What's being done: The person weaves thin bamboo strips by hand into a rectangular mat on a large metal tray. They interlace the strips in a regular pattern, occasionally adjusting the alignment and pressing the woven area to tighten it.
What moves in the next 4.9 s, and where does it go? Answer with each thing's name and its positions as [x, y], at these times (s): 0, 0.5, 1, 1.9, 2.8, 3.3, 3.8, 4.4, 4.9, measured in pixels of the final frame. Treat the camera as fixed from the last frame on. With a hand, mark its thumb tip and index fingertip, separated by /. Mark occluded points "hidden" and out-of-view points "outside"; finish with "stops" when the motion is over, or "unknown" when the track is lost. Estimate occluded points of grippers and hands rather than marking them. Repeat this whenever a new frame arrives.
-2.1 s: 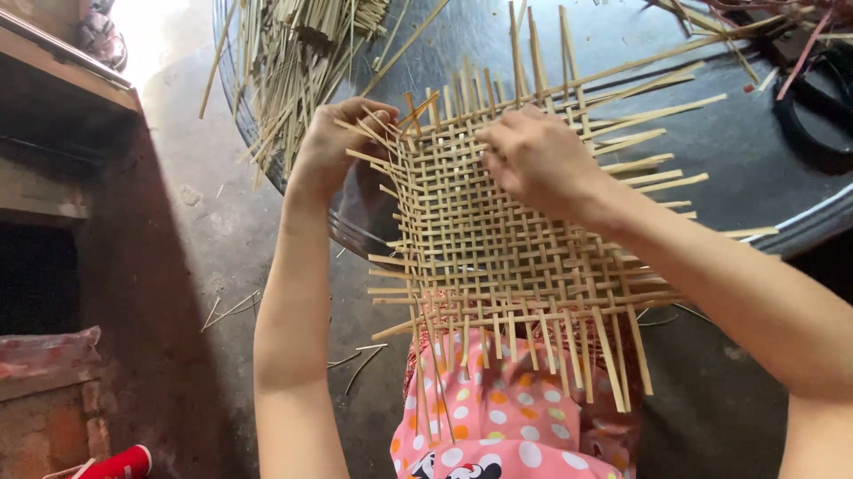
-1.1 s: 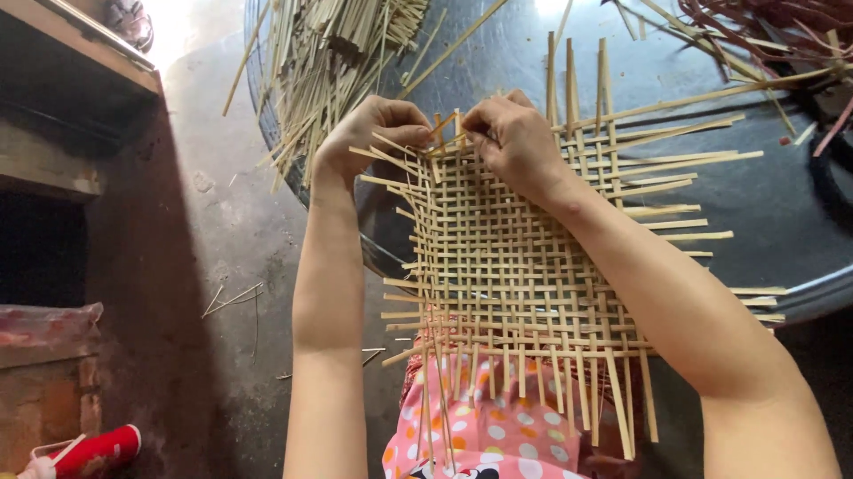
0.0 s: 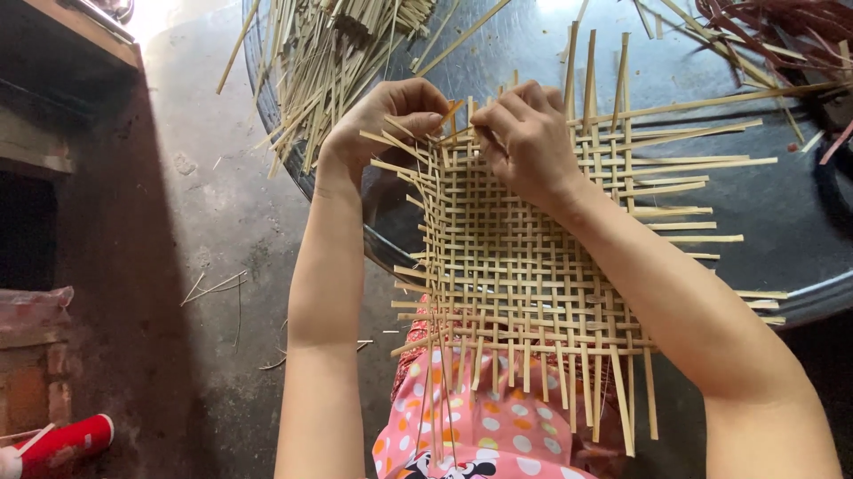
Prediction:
left hand: [446, 121]/[449, 117] [443, 105]/[450, 116] [446, 114]/[452, 116] [445, 115]/[443, 119] [448, 119]/[452, 121] [449, 119]/[446, 119] [453, 121]/[442, 124] [448, 113]/[422, 114] [431, 115]/[426, 112]
right hand: [474, 132]/[479, 125] [487, 136]/[468, 116] [465, 143]/[459, 89] [489, 140]/[478, 129] [476, 156]/[475, 139] [452, 130]/[480, 138] [450, 129]/[478, 133] [444, 125]/[473, 128] [431, 127]/[467, 130]

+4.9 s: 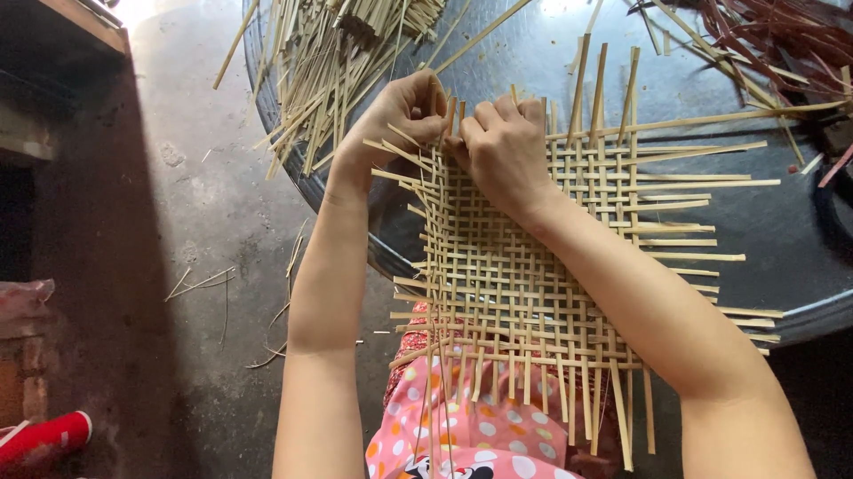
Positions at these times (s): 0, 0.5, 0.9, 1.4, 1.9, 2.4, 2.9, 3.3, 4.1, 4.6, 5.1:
left hand: [441, 122]/[437, 119] [456, 110]/[439, 119] [455, 109]/[442, 119] [455, 123]/[448, 117] [455, 112]/[451, 108] [390, 94]/[393, 114] [406, 121]/[405, 113] [395, 122]/[410, 126] [386, 99]/[403, 119] [425, 93]/[430, 112] [440, 92]/[440, 117]
right hand: [440, 134]/[475, 138] [452, 138]/[476, 139] [453, 137]/[472, 130] [478, 132]/[472, 130] [454, 141]/[470, 121] [451, 146]/[467, 124] [454, 146]/[470, 124] [454, 143]/[471, 124] [455, 144]/[472, 124] [455, 145]/[472, 126] [465, 134]/[473, 125]

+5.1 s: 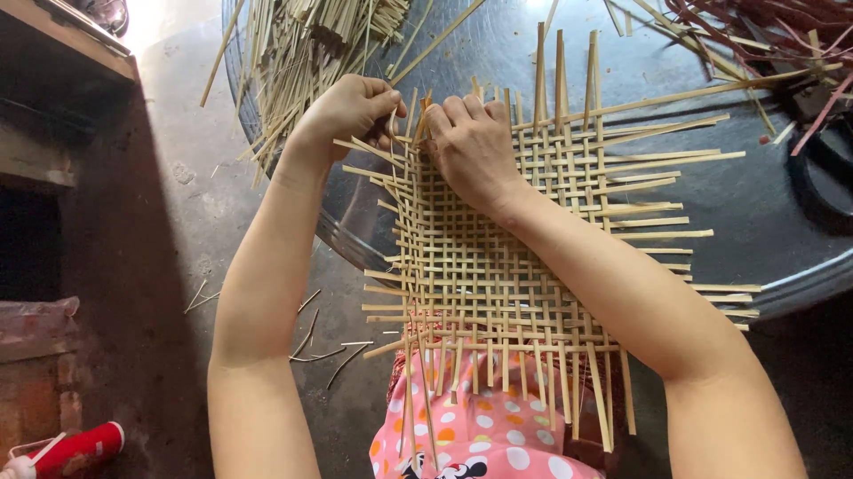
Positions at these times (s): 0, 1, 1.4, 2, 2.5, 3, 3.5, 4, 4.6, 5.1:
woven bamboo mat: [507, 234] [506, 234] [504, 236] [495, 234] [498, 231] [497, 236] [496, 236] [499, 236] [496, 239] [475, 218]
left hand: [401, 92]/[402, 117] [358, 66]/[380, 92] [414, 117]/[410, 118] [412, 108]/[401, 120] [417, 112]/[406, 121] [415, 112]/[405, 123] [415, 109]/[407, 122] [409, 101]/[408, 118] [395, 100]/[402, 103] [327, 254]/[359, 227]
right hand: [431, 131]/[437, 121] [422, 143]/[437, 126] [444, 136]/[435, 128] [438, 130]/[431, 128] [562, 135]/[586, 110] [564, 149]/[566, 120] [564, 147]/[566, 124] [566, 148]/[567, 122] [577, 147]/[582, 103] [488, 331]/[488, 264]

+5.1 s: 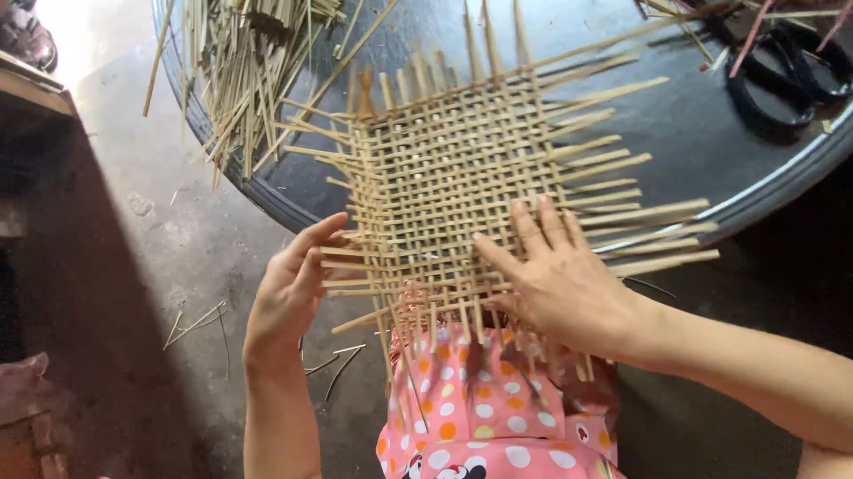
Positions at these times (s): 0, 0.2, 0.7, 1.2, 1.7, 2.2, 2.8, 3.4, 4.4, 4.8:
woven bamboo mat: [460, 192] [431, 187] [447, 195] [471, 199] [519, 211] [517, 213] [515, 217] [518, 224] [525, 225] [526, 223]
left hand: [317, 248]/[344, 220] [297, 281]/[320, 235] [401, 336]/[407, 285] [373, 387]/[385, 345] [324, 320]/[324, 286] [348, 293]/[372, 270] [369, 332]/[332, 292] [388, 330]/[369, 286] [400, 327]/[364, 296] [280, 302]/[291, 283]
right hand: [489, 302]/[479, 236] [460, 288]/[450, 224] [453, 218]/[454, 161] [497, 225]/[483, 151] [552, 225]/[512, 165] [554, 230]/[513, 174] [492, 214]/[460, 173] [426, 245]/[384, 216] [424, 232]/[408, 215] [423, 232]/[411, 217]

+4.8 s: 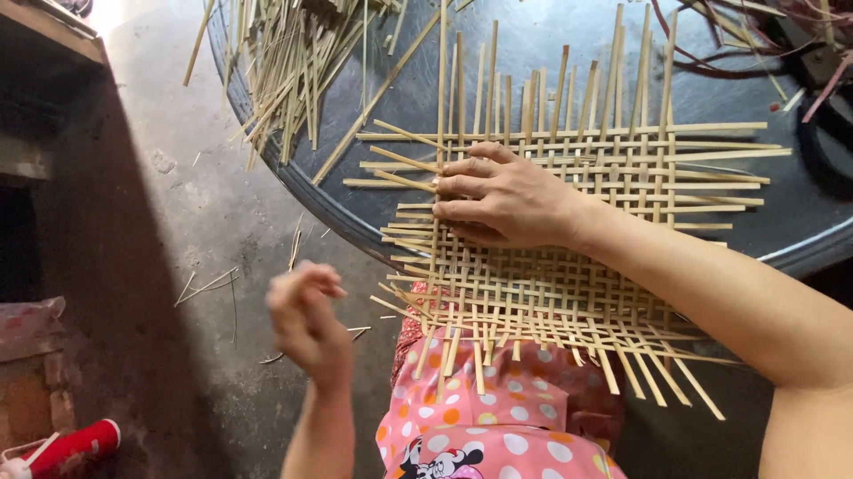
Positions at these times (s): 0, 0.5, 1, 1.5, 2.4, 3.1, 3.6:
left hand: [304, 287]/[315, 268] [437, 74]/[434, 82] [455, 81]/[450, 80] [446, 63]/[440, 74] [438, 63]/[437, 52] [458, 72]/[455, 62] [441, 66]/[437, 68]

